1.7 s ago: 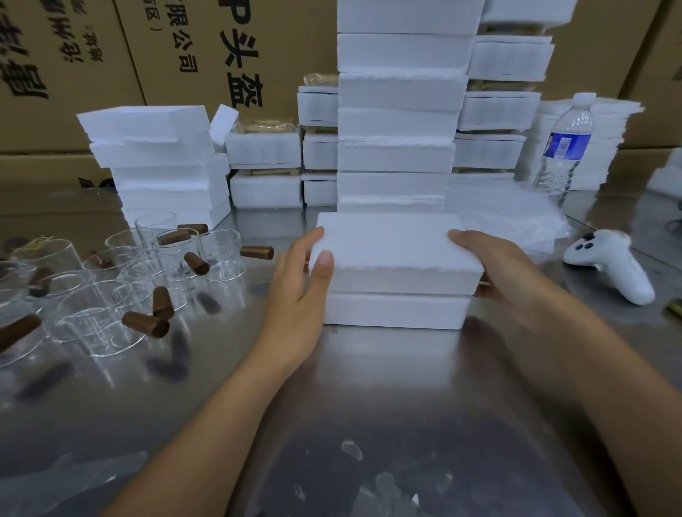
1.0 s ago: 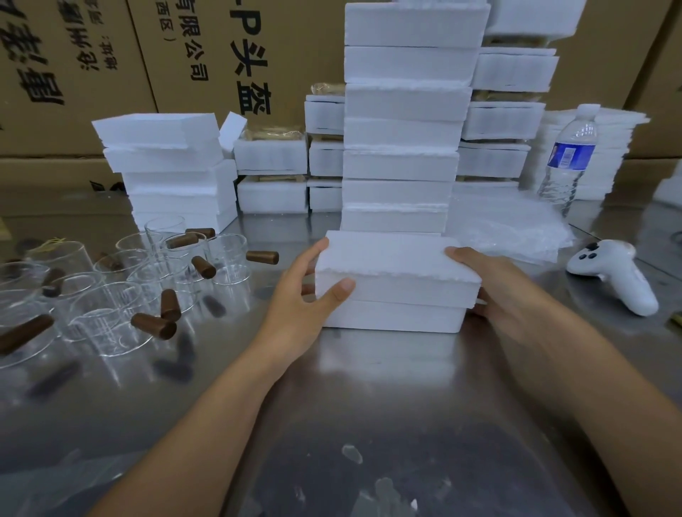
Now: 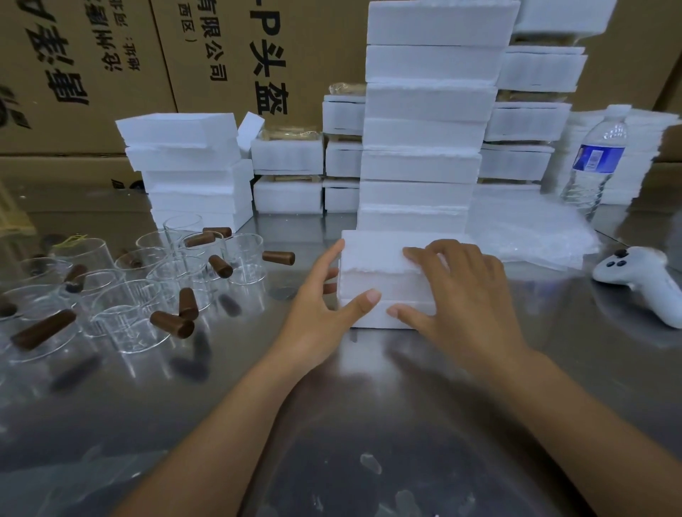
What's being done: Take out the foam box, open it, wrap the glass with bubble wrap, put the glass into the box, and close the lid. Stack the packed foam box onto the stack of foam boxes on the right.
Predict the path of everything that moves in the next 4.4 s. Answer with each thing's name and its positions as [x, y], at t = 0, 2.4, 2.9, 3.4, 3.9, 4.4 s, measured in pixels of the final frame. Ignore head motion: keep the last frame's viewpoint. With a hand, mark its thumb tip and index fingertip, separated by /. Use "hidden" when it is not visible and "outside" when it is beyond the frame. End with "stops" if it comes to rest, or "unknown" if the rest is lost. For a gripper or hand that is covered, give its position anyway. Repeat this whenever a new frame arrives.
closed white foam box: [408, 279] [411, 237] stops
white foam box base: [178, 130] hidden hidden hidden [388, 249] [419, 298]
white foam box lid: [183, 158] hidden hidden hidden [352, 305] [405, 360]

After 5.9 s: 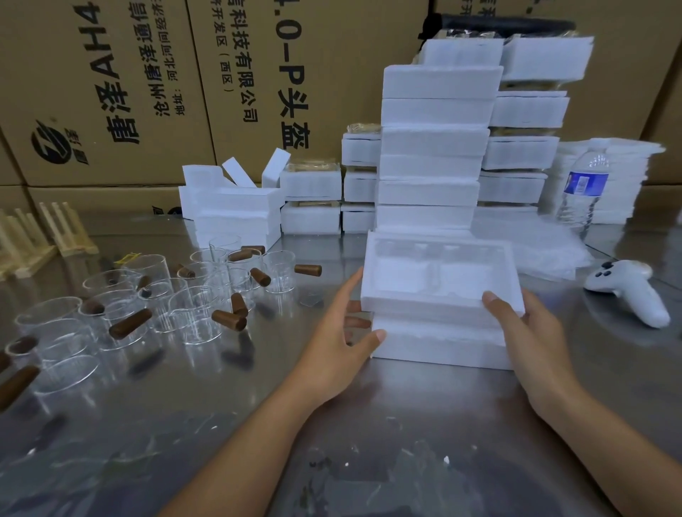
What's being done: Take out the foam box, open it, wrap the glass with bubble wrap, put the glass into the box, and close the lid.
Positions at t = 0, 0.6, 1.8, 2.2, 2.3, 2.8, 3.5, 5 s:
white foam box base: [441, 277] [492, 266] [504, 318] [515, 334] stops
white foam box lid: [439, 343] [437, 325] [311, 263] [316, 257] [324, 260] [367, 259] [321, 327] [332, 317]
glass cup with wooden handle: [278, 272] [278, 272] [278, 272] [278, 272] [278, 272] [278, 272] [278, 272] [399, 238]
left hand: [381, 331]/[366, 269] [395, 361]/[389, 304] [307, 280]/[301, 291] [290, 269]/[316, 271] [295, 269]/[324, 266] [304, 268]/[294, 274] [382, 327]/[360, 314] [369, 229]/[365, 226]
right hand: [487, 292]/[487, 283] [551, 274]/[537, 298] [575, 305]/[594, 306] [437, 298]/[461, 269] [393, 295]/[416, 290] [420, 246]/[433, 242] [371, 266]/[377, 254] [453, 234]/[444, 260]

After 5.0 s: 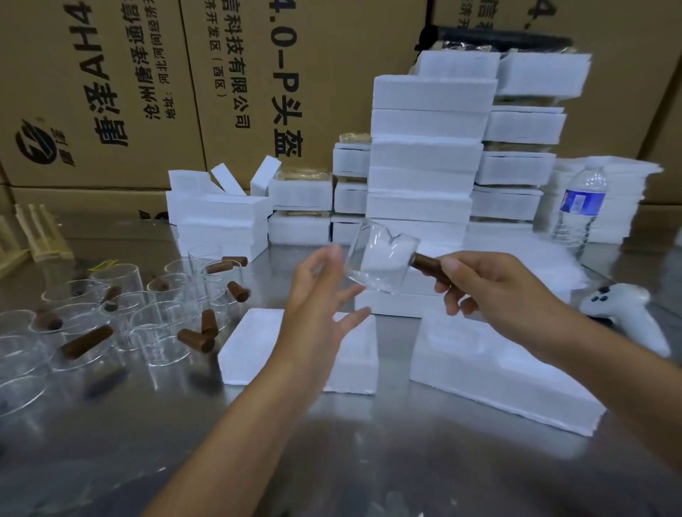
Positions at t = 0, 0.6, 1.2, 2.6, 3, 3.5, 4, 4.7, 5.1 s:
glass cup with wooden handle: [382, 258] [362, 270] [355, 265] [345, 267] [307, 239] [341, 254] [393, 276] [431, 254] [446, 235]
clear bubble wrap sheet: [533, 256] [533, 256] [525, 253] [513, 264] [367, 290] [379, 313] [379, 313] [362, 315] [375, 307]
left hand: [344, 251]/[345, 244] [354, 256]/[366, 263] [347, 252]/[361, 252] [339, 254]/[353, 256] [288, 228]/[323, 218] [344, 239]/[348, 238] [415, 288]/[381, 249] [415, 333]/[404, 312] [384, 293]/[382, 299]
right hand: [440, 256]/[429, 285] [442, 258]/[431, 266] [487, 283]/[488, 252] [500, 211]/[507, 214] [360, 307]/[353, 305] [417, 270]/[420, 238] [432, 283]/[422, 273] [468, 275]/[462, 260] [471, 267]/[464, 258]

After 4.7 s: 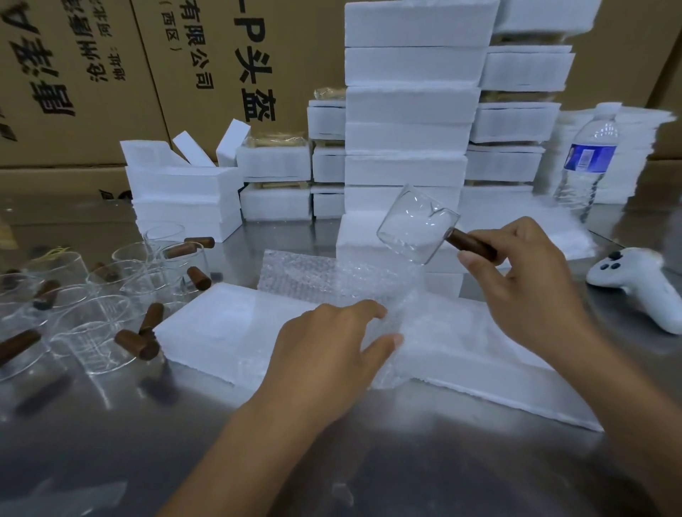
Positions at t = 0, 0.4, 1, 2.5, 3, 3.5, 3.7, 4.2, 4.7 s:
glass cup with wooden handle: [418, 225] [434, 200] [399, 258] hidden [365, 257] [307, 246] [291, 244] [339, 266] [328, 249]
clear bubble wrap sheet: [336, 304] [349, 295] [347, 274] [400, 272] [423, 297] [366, 252] [354, 232] [413, 239] [388, 220]
left hand: [400, 321]/[388, 296] [361, 275]/[358, 283] [367, 257]/[371, 250] [351, 231]/[288, 191] [362, 257]/[367, 235] [277, 227]/[338, 219] [262, 226]/[316, 212] [341, 245]/[336, 222] [323, 245]/[321, 216]
right hand: [463, 248]/[456, 230] [467, 239]/[458, 228] [455, 265]/[448, 240] unknown

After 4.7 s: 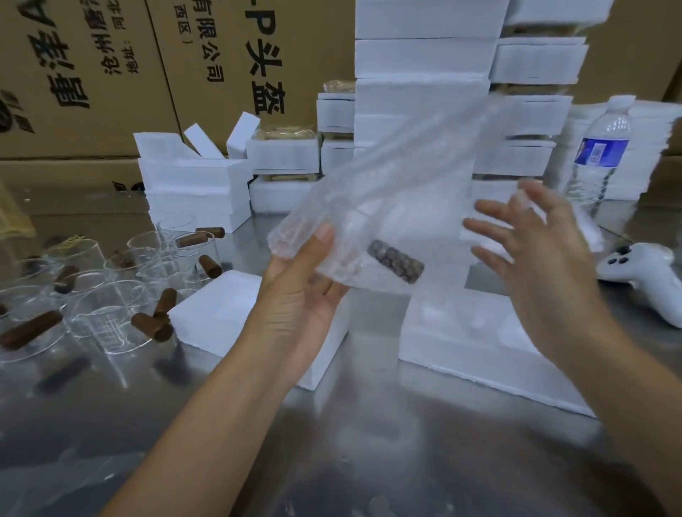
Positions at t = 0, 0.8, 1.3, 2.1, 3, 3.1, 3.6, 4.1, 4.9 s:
glass cup with wooden handle: [336, 237] [381, 270] [399, 294] [405, 305] [401, 297] [398, 298] [397, 279] [403, 280] [424, 296]
clear bubble wrap sheet: [394, 208] [423, 220] [428, 247] [419, 277] [409, 292] [403, 296] [412, 279] [421, 283] [440, 299]
left hand: [332, 232]/[330, 205] [406, 277]/[384, 240] [444, 313]/[411, 278] [447, 331]/[433, 290] [445, 323]/[411, 275] [444, 319]/[405, 269] [438, 313]/[388, 238] [432, 309]/[377, 221] [431, 334]/[427, 336]
right hand: [511, 183]/[509, 175] [458, 228]/[438, 262] [439, 262]/[424, 277] [443, 263]/[413, 235] [435, 248]/[416, 262] [431, 249]/[400, 268] [478, 207]/[449, 217] [469, 264]/[470, 278] [475, 286]/[470, 288]

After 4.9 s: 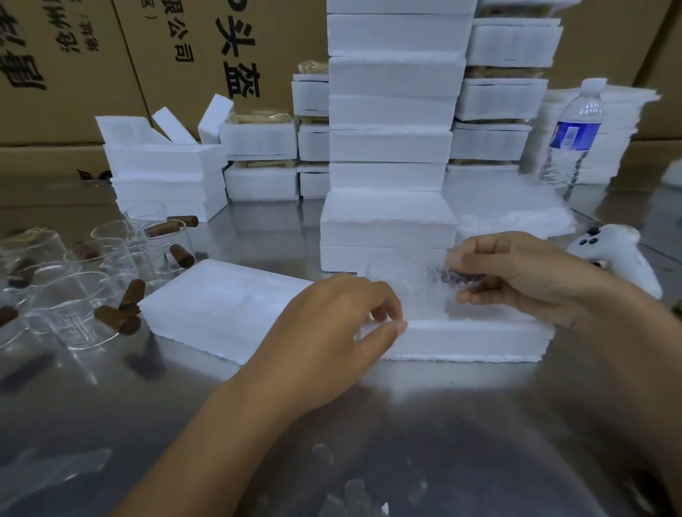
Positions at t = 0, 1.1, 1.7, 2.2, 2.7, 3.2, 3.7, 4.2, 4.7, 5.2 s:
white foam box base: [458, 325] [437, 316] [405, 334] [405, 334] [405, 334] [405, 334] [405, 334] [405, 334] [401, 340] [389, 312]
white foam box lid: [229, 311] [233, 302] [329, 263] [423, 225] [422, 261] [409, 272] [404, 281] [405, 282] [403, 283] [390, 252]
glass cup with wooden handle: [400, 279] [366, 296] [366, 296] [366, 296] hidden hidden hidden hidden hidden hidden
clear bubble wrap sheet: [416, 281] [382, 297] [382, 297] [382, 297] hidden hidden hidden hidden hidden hidden
left hand: [406, 316]/[402, 319] [323, 293]/[321, 267] unknown
right hand: [449, 267]/[445, 270] [472, 260]/[473, 270] [459, 222]/[457, 241] [484, 186]/[468, 202] [466, 215]/[449, 232] [455, 226]/[441, 238] [447, 240]/[432, 251] [447, 244]/[434, 253] [456, 263]/[436, 286] [461, 242]/[426, 252]

